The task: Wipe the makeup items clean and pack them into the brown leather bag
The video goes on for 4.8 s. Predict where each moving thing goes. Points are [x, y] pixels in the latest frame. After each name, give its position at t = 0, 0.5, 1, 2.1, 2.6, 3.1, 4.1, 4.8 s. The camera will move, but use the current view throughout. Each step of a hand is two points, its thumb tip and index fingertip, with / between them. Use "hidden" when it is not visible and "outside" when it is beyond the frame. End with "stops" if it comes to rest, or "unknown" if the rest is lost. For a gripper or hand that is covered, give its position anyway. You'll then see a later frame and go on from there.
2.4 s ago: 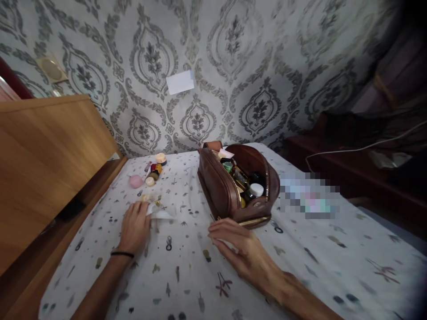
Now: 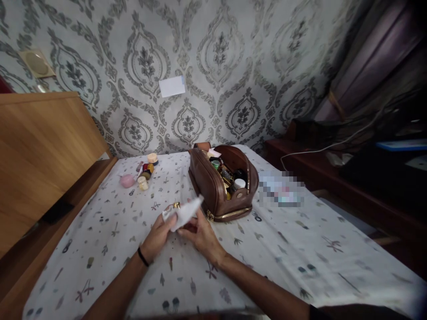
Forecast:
gold and black cosmetic bottle: [177, 212] [177, 214] [177, 237] [184, 216] [182, 219] [184, 221] [252, 176] [237, 186]
white wipe: [185, 213] [184, 213] [187, 217] [170, 212] [168, 212] [182, 230] [184, 219] [184, 219]
left hand: [178, 212]/[182, 206] [176, 212]/[182, 209] [180, 213]/[183, 216] [174, 211]/[178, 229] [171, 210]/[177, 222] [179, 229]/[183, 217] [236, 223]/[238, 205] [234, 225]/[238, 208]
right hand: [178, 231]/[186, 201] [182, 230]/[180, 212] [180, 225]/[181, 219] [189, 216]/[189, 212] [185, 219]/[192, 222] [190, 215]/[197, 223] [258, 170]/[252, 169] [235, 186]/[238, 192]

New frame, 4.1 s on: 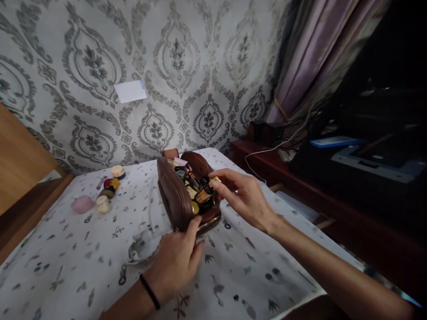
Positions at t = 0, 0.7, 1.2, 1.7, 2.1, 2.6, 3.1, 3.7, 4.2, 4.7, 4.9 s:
gold and black cosmetic bottle: [206, 189] [197, 199] [197, 204] hidden hidden hidden hidden hidden hidden hidden hidden
pink lip gloss tube: [102, 181] [102, 181] [102, 181] [102, 181] [102, 181] [102, 181] [102, 181] [102, 181] [103, 183] [100, 181] [124, 205]
left hand: [200, 240]/[203, 217] [199, 242]/[203, 220] [197, 243]/[202, 219] [198, 245]/[202, 218] [194, 246]/[201, 225] [160, 240]/[169, 237] [103, 206]/[109, 205] [103, 179]/[100, 185] [105, 180]/[97, 185] [105, 184]/[101, 187] [126, 213]/[124, 210]
right hand: [211, 182]/[208, 180] [196, 199]/[200, 204] [199, 206]/[202, 209] [203, 204]/[205, 212] [203, 193]/[201, 200] [174, 239]/[169, 246] [132, 244]/[129, 253] [134, 251]/[129, 256] [133, 251]/[128, 253] [132, 244]/[128, 242] [134, 225]/[134, 221]

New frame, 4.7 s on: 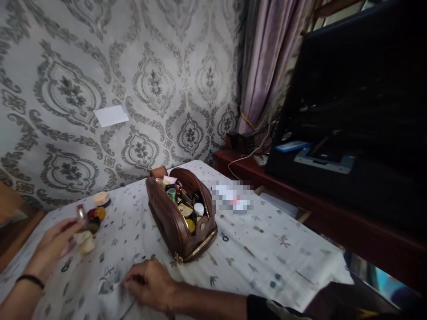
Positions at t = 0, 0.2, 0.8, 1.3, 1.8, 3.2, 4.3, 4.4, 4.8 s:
white wipe: [112, 293] [112, 293] [112, 293] [113, 293] [127, 288] [122, 269] [117, 267] [118, 267] [128, 278]
pink lip gloss tube: [81, 214] [111, 240] [142, 260] [139, 260] [135, 267] [129, 262] [131, 272] [132, 272] [137, 256]
left hand: [88, 219]/[82, 222] [116, 249]/[114, 246] [135, 301]/[136, 266] [121, 277]/[119, 283] [129, 274]/[132, 270] [123, 257]/[125, 242] [120, 261]/[121, 252] [122, 260]/[123, 251] [133, 272]/[138, 260]
right hand: [125, 288]/[121, 285] [127, 262]/[126, 256] [138, 262]/[137, 255] [136, 264]/[140, 249] [130, 276]/[131, 267] [129, 282]/[130, 259] [132, 275]/[130, 261] [132, 274]/[130, 261] [139, 260]/[138, 250]

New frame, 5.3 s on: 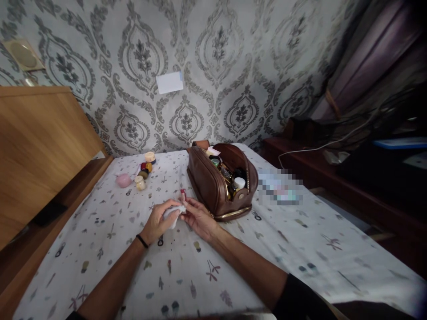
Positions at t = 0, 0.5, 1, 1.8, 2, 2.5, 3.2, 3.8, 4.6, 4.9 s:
white wipe: [173, 214] [168, 205] [175, 218] [170, 206] [172, 214] [173, 213] [171, 208] [175, 215] [175, 218] [169, 206]
pink lip gloss tube: [183, 200] [178, 209] [182, 203] [180, 208] [182, 203] [183, 204] [178, 206] [183, 204] [183, 203] [181, 209]
left hand: [179, 210]/[182, 208] [172, 201]/[173, 195] [182, 217]/[185, 215] [173, 202]/[174, 197] [178, 209]/[180, 209] [178, 208]/[180, 207] [175, 205]/[177, 199] [180, 212]/[182, 210] [182, 216]/[184, 215] [173, 202]/[174, 197]
right hand: [183, 201]/[182, 201] [180, 205]/[174, 206] [184, 201]/[180, 202] [179, 205]/[175, 207] [183, 202]/[179, 204] [181, 204]/[178, 204] [180, 206]/[175, 206] [183, 202]/[180, 204] [182, 201]/[179, 202] [180, 204]/[176, 206]

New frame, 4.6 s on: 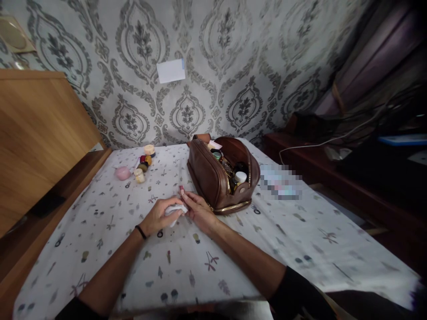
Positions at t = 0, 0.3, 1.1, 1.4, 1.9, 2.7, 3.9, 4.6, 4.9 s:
white wipe: [175, 211] [169, 199] [169, 200] [174, 207] [168, 209] hidden hidden hidden hidden
pink lip gloss tube: [183, 196] [181, 202] [180, 201] [182, 196] [182, 199] [254, 159] hidden hidden hidden
left hand: [182, 209]/[184, 208] [174, 195]/[175, 190] [174, 197]/[174, 193] [179, 205]/[181, 203] [177, 203]/[176, 209] [227, 189]/[236, 169] [222, 189]/[228, 173] [221, 189]/[231, 171] [208, 191]/[217, 172]
right hand: [183, 194]/[179, 195] [181, 197]/[176, 199] [182, 197]/[177, 200] [185, 195]/[179, 197] [185, 194]/[179, 193] [262, 166]/[253, 162] [238, 186]/[239, 188] [235, 183]/[242, 192] [241, 168]/[238, 177]

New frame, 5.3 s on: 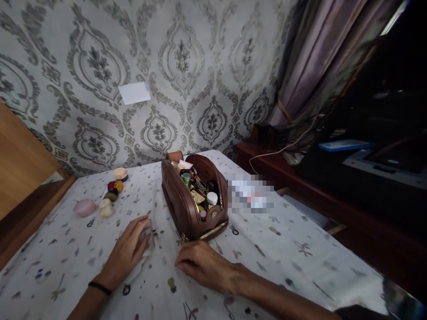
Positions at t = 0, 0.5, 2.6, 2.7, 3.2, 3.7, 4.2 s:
white wipe: [145, 242] [145, 242] [145, 242] [145, 242] [145, 242] [131, 253] [136, 258]
cream jar with blue lid: [120, 175] [120, 175] [126, 176] [129, 187] [151, 224] [157, 221] [146, 241]
left hand: [147, 236]/[151, 222] [138, 228]/[143, 226] [132, 175]/[125, 168] [131, 185]/[124, 179] [147, 240]/[140, 222] [137, 241]/[139, 243] [146, 249]/[152, 235]
right hand: [180, 265]/[175, 274] [144, 247]/[139, 246] [139, 245]/[135, 236] [140, 239]/[138, 228] [151, 225]/[145, 217] [149, 227]/[153, 216] [135, 262]/[133, 234]

